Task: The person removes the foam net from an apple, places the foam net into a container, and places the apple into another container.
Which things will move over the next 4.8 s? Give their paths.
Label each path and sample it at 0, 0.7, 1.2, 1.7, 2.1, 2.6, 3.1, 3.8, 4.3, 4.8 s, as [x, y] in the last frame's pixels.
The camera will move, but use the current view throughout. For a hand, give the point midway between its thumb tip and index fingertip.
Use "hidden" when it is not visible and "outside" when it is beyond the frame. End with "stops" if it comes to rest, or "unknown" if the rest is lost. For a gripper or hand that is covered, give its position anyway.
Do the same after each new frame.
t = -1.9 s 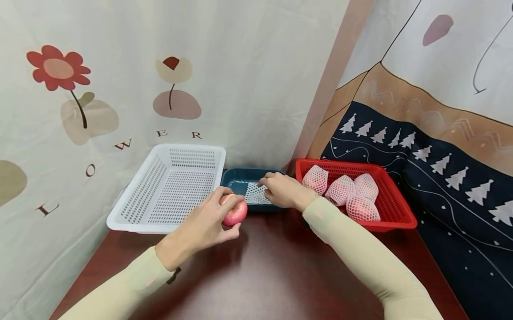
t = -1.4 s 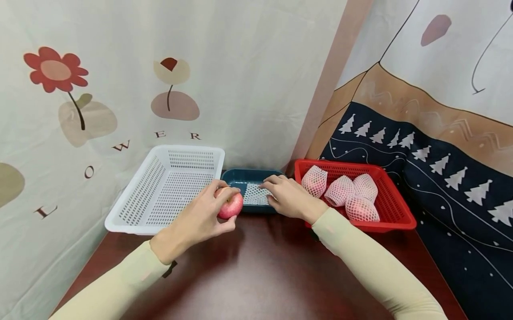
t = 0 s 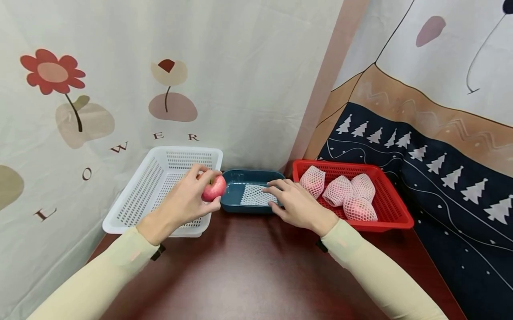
red apple: [213, 186] [206, 179] [202, 172] [202, 168] [203, 166] [202, 166] [204, 166] [204, 171] stops
left hand: [213, 186] [204, 178] [200, 171] [199, 167] stops
right hand: [258, 198] [264, 198] [269, 198] [277, 197] [285, 198] [292, 201] [302, 199] [317, 202] [321, 202] [326, 200]

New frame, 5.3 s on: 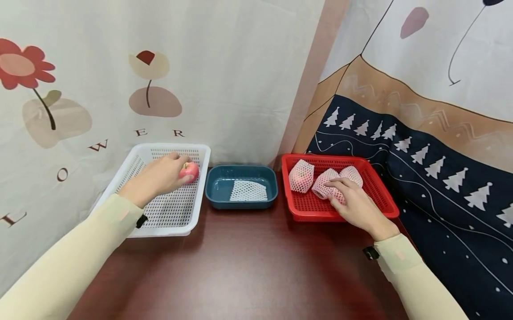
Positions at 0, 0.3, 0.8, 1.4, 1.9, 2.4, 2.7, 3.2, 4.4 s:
left hand: [184, 170] [182, 177] [182, 186] [185, 196] [192, 202] [198, 206] [201, 208] [205, 210] [236, 218]
right hand: [321, 192] [325, 189] [330, 187] [338, 187] [338, 192] [338, 193] [337, 197] [336, 198] [334, 200]

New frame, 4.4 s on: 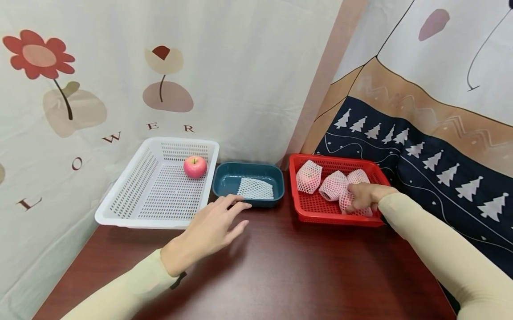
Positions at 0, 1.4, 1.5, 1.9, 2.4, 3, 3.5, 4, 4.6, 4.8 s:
red apple: [354, 202] [352, 202] [352, 201] [352, 201] [353, 201] [355, 199] [355, 198] [352, 195] [351, 193] [350, 191]
white foam net: [354, 203] [352, 202] [352, 202] [352, 202] [354, 202] [356, 200] [355, 198] [352, 195] stops
left hand: [242, 215] [289, 207] [291, 206] [295, 204] [296, 201] stops
right hand: [341, 202] [342, 210] [342, 209] [342, 205] [343, 204] [345, 199] [344, 199] [341, 194] [338, 194] [337, 192]

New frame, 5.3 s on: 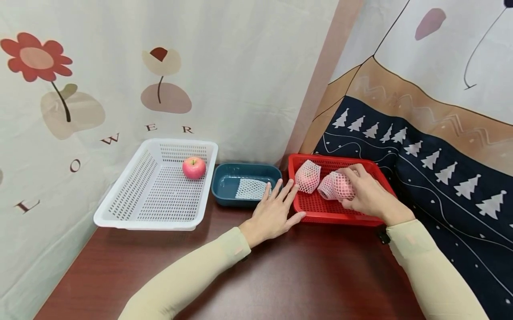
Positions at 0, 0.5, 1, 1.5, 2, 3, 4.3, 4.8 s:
red apple: [346, 186] [344, 179] [335, 183] [326, 188] [319, 191] [306, 197] [279, 216] [271, 226]
white foam net: [345, 187] [342, 179] [333, 183] [324, 188] [317, 190] [304, 196] [276, 215] [269, 226]
right hand: [333, 187] [332, 180] [324, 183] [315, 188] [307, 193] [292, 199] [266, 220] [258, 229]

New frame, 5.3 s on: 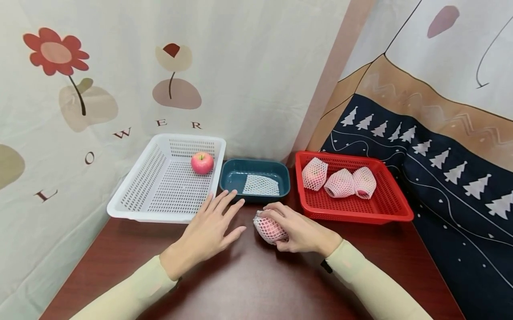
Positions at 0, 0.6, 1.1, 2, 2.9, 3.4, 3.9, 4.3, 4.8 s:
left hand: [236, 215] [241, 223] [243, 230] [243, 228] [244, 224] [247, 221] [247, 221] [248, 220] [252, 224]

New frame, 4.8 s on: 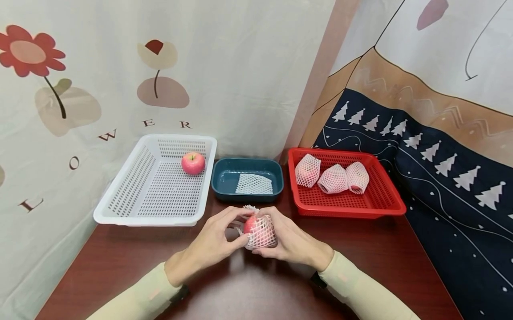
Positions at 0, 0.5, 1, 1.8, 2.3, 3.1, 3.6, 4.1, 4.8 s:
red apple: [259, 230] [257, 228] [255, 227] [248, 222] [244, 219] [240, 214] [238, 215] [237, 215] [234, 213]
white foam net: [261, 231] [262, 230] [260, 229] [258, 223] [253, 219] [257, 218] [260, 221] [264, 219] [267, 211]
left hand: [245, 225] [248, 227] [247, 227] [241, 222] [236, 219] [235, 213] [235, 215] [232, 214] [229, 212]
right hand: [247, 234] [251, 233] [251, 232] [252, 225] [256, 213] [254, 217] [257, 218] [264, 217] [267, 209]

